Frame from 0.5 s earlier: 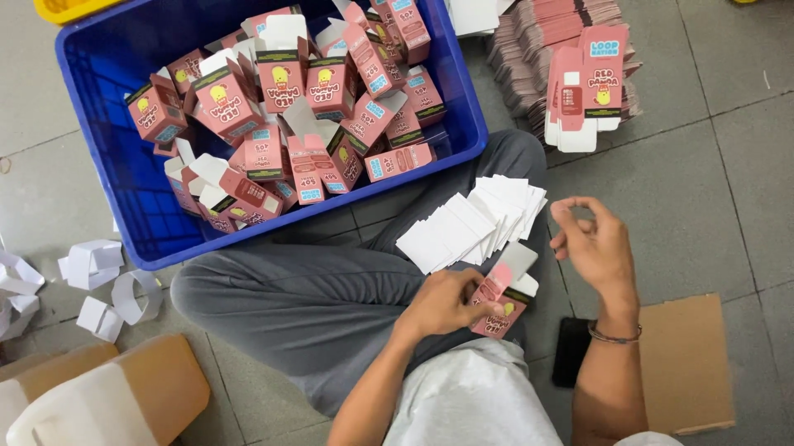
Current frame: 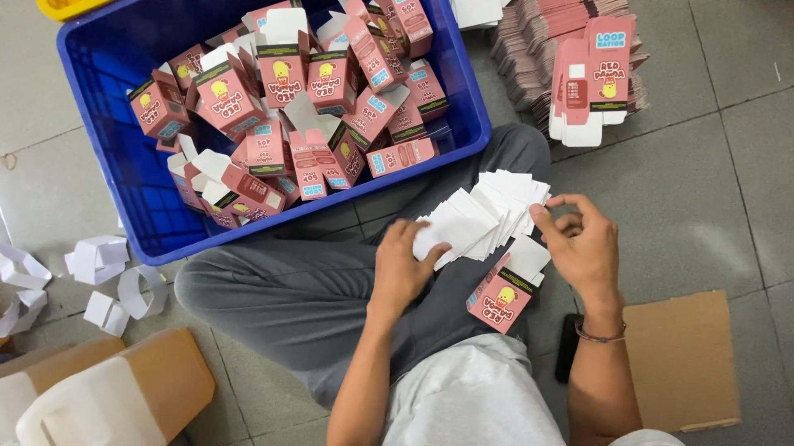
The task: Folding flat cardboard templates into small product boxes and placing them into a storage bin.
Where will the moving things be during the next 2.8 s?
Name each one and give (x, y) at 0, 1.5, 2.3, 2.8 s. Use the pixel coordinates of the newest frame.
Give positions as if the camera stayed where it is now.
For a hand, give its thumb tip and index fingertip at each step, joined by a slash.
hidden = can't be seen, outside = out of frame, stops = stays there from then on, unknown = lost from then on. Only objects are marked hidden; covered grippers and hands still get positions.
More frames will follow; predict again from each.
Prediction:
white paper card: (444, 233) (445, 248) (403, 226) (432, 265)
left hand: (451, 244)/(429, 223) (420, 245)/(418, 217) (381, 233)/(378, 223) (405, 252)/(408, 243)
right hand: (535, 209)/(549, 210) (468, 252)/(473, 225) (458, 228)/(476, 201) (452, 249)/(451, 239)

